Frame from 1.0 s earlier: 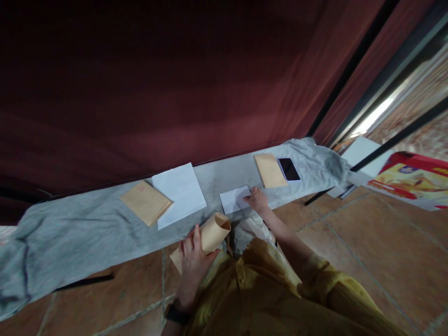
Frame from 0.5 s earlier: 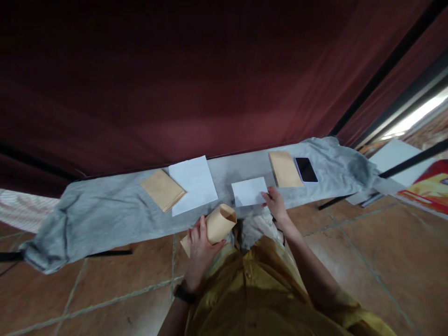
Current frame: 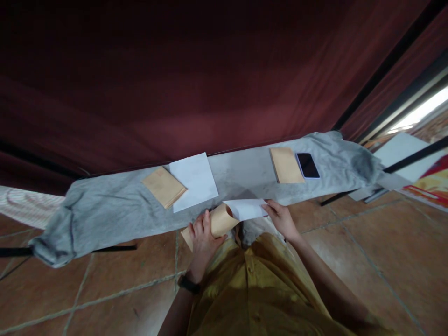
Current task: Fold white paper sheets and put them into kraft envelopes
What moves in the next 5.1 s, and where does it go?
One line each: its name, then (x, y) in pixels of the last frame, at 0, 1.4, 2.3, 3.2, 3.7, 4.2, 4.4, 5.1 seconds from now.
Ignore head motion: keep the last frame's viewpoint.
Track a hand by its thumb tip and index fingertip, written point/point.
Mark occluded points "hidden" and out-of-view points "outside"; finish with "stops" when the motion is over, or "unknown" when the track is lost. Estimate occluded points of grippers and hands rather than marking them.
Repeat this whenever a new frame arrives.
kraft envelope: (211, 225) (228, 218) (231, 214) (238, 185) (243, 178) (240, 176) stops
left hand: (223, 233)/(206, 212) (237, 229)/(227, 205) (240, 228)/(234, 202) (248, 205)/(245, 205) (237, 190)/(236, 186) (243, 190)/(244, 182) (251, 180)/(249, 171) (249, 198)/(252, 187)
right hand: (263, 207)/(260, 209) (256, 215)/(255, 209) (255, 212)/(257, 214) (260, 203)/(259, 200) (256, 190)/(257, 197) (254, 196)/(254, 198) (253, 196)/(255, 198) (254, 192)/(255, 196)

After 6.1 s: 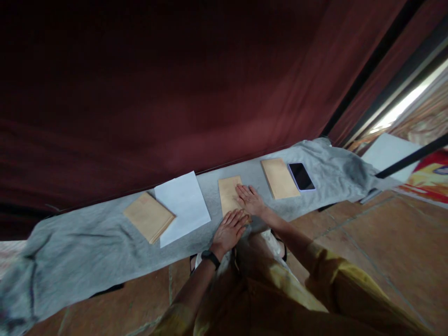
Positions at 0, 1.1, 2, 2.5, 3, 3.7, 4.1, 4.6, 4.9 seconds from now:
left hand: (244, 229)/(249, 218) (242, 229)/(245, 220) (240, 223)/(243, 220) (245, 195)/(245, 185) (245, 215)/(247, 203) (236, 226)/(240, 218) (237, 228)/(240, 222) stops
right hand: (239, 200)/(236, 190) (237, 195)/(236, 185) (244, 223)/(239, 210) (245, 228)/(239, 215) (247, 225)/(242, 221) (248, 222)/(242, 221) (248, 214)/(242, 211) (238, 205)/(235, 196) (233, 194)/(236, 183)

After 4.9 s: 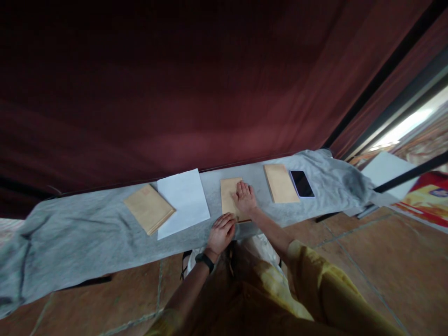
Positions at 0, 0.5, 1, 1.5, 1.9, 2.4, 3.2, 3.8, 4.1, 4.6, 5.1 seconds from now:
kraft envelope: (234, 200) (233, 199) (234, 199) (235, 200) (234, 199) (235, 199) (235, 199) (244, 198) (242, 199) stops
left hand: (234, 226)/(238, 222) (233, 227)/(238, 223) (233, 227)/(238, 223) (233, 227)/(238, 223) (233, 227)/(238, 222) (231, 224)/(237, 220) (232, 213)/(224, 199) unknown
right hand: (234, 194)/(238, 184) (235, 203)/(239, 190) (231, 202)/(228, 192) (231, 208)/(227, 198) (236, 225)/(230, 215) (241, 221)/(235, 215) (236, 224)/(235, 210) (250, 215)/(245, 218) (254, 212)/(248, 209) (242, 199)/(241, 188) (241, 199)/(241, 187)

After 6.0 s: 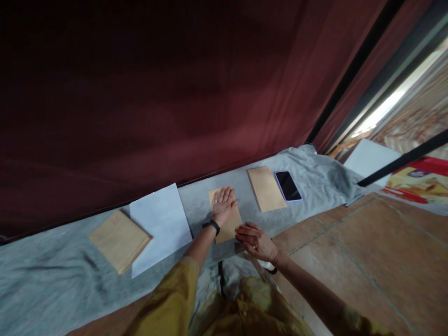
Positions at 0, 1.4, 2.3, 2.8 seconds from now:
left hand: (235, 202)/(234, 191) (234, 260)/(234, 238) (224, 265)/(225, 243) (221, 268)/(225, 243)
right hand: (244, 245)/(235, 239) (235, 257)/(232, 237) (223, 219)/(225, 205) (227, 214)/(231, 202)

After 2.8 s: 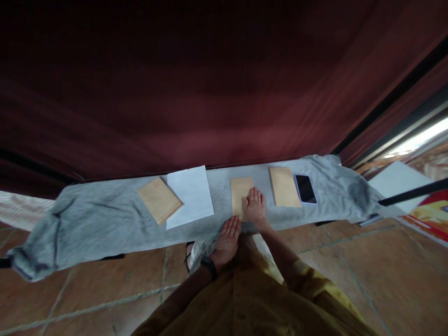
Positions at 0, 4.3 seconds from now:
left hand: (234, 241)/(241, 222) (247, 227)/(248, 216)
right hand: (246, 200)/(251, 191) (253, 215)/(252, 205)

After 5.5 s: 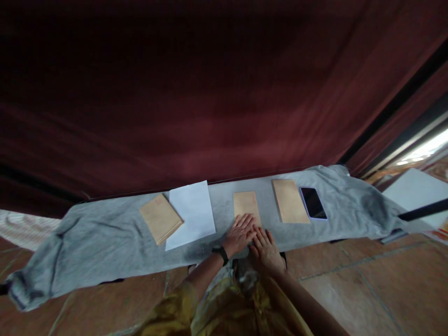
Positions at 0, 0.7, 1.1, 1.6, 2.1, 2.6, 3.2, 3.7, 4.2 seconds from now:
kraft envelope: (246, 211) (246, 215) (246, 214) (248, 213) (250, 212) (259, 209) (291, 202) (291, 203) (287, 205)
left hand: (254, 235)/(256, 221) (251, 260)/(251, 239) (252, 260)/(251, 240) unknown
right hand: (253, 247)/(250, 232) (248, 214)/(249, 202) (249, 243)/(242, 233) (257, 246)/(255, 233) (264, 242)/(264, 230) (265, 230)/(265, 237) (292, 217)/(296, 221) (294, 217)/(292, 223) unknown

